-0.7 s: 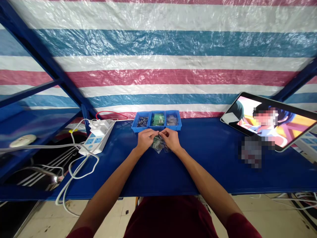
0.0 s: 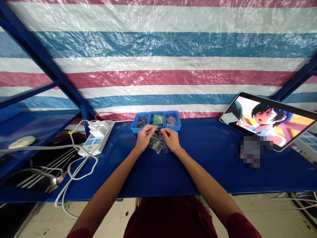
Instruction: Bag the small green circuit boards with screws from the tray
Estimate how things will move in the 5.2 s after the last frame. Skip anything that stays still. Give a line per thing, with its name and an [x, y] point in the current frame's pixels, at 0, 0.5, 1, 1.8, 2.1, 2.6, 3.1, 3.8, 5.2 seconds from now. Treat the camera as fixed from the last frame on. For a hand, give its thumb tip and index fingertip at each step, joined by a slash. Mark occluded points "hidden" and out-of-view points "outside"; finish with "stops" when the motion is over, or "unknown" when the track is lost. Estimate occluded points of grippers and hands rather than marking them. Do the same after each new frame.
small dark screw: [158, 129] [160, 130] [159, 131] [159, 132] [159, 132] [160, 130] [159, 132] [144, 122] hidden
left hand: [155, 129]/[155, 129] [157, 132]/[158, 131] [157, 132]/[157, 129] [158, 132]/[156, 135] [157, 131]/[157, 132] [157, 131]/[158, 132] [159, 134]/[158, 132] [143, 121]/[140, 119] [160, 141]/[159, 137]
right hand: [162, 130]/[159, 132] [163, 130]/[160, 132] [161, 132]/[158, 131] [161, 132]/[160, 134] [160, 131]/[160, 135] [164, 128]/[162, 134] [160, 132]/[160, 136] [162, 130]/[161, 137] [165, 140]/[166, 139]

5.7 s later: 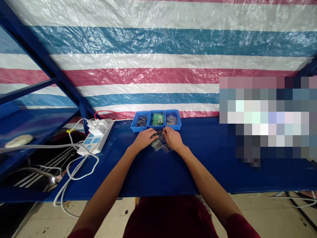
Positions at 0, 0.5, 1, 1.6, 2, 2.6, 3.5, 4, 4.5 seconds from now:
small dark screw: [162, 132] [162, 130] [160, 130] [159, 131] [160, 130] [159, 131] [158, 132] [159, 132] [150, 126]
left hand: [158, 136]/[158, 135] [158, 133]/[160, 131] [157, 131]/[157, 132] [157, 132]/[156, 134] [157, 131]/[156, 131] [155, 130]/[155, 132] [157, 133]/[157, 133] [158, 132]/[157, 134] [150, 129]/[151, 127]

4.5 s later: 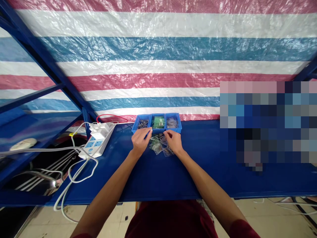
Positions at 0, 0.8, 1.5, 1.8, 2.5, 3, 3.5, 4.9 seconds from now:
small clear plastic bag: [163, 139] [163, 138] [160, 136] [161, 136] [159, 133] stops
left hand: [150, 132]/[152, 130] [154, 132]/[156, 130] [157, 133]/[157, 135] [159, 135]/[158, 138] [156, 130]/[155, 135] [158, 133]/[156, 136] [158, 131]/[158, 133] [159, 133]/[157, 129]

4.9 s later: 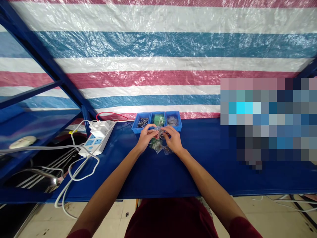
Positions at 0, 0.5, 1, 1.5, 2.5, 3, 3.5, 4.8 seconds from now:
small clear plastic bag: [158, 131] [161, 133] [162, 134] [172, 122] hidden hidden hidden hidden
left hand: [159, 132]/[157, 127] [160, 132]/[159, 133] [161, 135]/[160, 132] [154, 128]/[154, 130] [156, 135]/[158, 137] [159, 132]/[159, 133] [159, 133]/[154, 137] [159, 132]/[159, 133]
right hand: [164, 133]/[160, 130] [165, 132]/[161, 128] [163, 132]/[162, 134] [172, 125]/[173, 120] [163, 135]/[162, 134] [163, 132]/[161, 134] [163, 132]/[161, 135] [165, 129]/[164, 134]

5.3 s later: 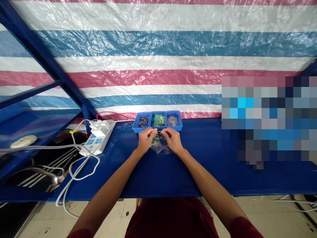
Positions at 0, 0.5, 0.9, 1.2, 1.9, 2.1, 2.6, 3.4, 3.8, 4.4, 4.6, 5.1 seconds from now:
small dark screw: [159, 131] [161, 129] [161, 131] [160, 132] [155, 128] [146, 122] hidden hidden hidden hidden hidden hidden
left hand: [157, 130]/[156, 136] [157, 130]/[160, 131] [160, 132]/[157, 130] [159, 131]/[157, 131] [155, 129]/[156, 128] [146, 125]/[148, 123] [154, 129]/[156, 129] [156, 131]/[158, 131] [159, 132]/[160, 131] [159, 132]/[158, 134] [159, 131]/[158, 133] [156, 127]/[155, 129]

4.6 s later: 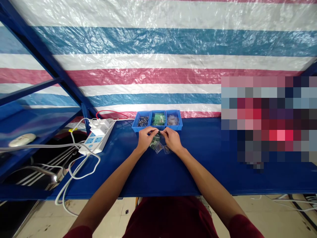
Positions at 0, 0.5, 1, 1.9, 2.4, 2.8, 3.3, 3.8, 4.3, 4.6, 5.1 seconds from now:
small dark screw: [160, 131] [160, 130] [160, 130] [157, 130] [142, 121] hidden hidden hidden hidden hidden hidden
small clear plastic bag: [158, 147] [158, 147] [158, 147] [158, 147] [158, 147] [159, 145] [160, 136] [160, 130] [160, 132] stops
left hand: [158, 130]/[158, 132] [156, 126]/[155, 129] [159, 130]/[157, 130] [155, 127]/[154, 134] [142, 121]/[139, 121] [151, 127]/[152, 125] [154, 128]/[156, 127] [159, 132]/[159, 134] [160, 132]/[160, 135] [159, 133]/[159, 133] [158, 129]/[157, 135]
right hand: [162, 131]/[162, 135] [163, 130]/[164, 136] [163, 131]/[161, 130] [160, 133]/[159, 135] [162, 134]/[161, 136] [155, 147]/[161, 141] [160, 134]/[161, 136] [162, 131]/[162, 130] [162, 132]/[161, 133] [162, 132]/[161, 134] [161, 135]/[158, 132]

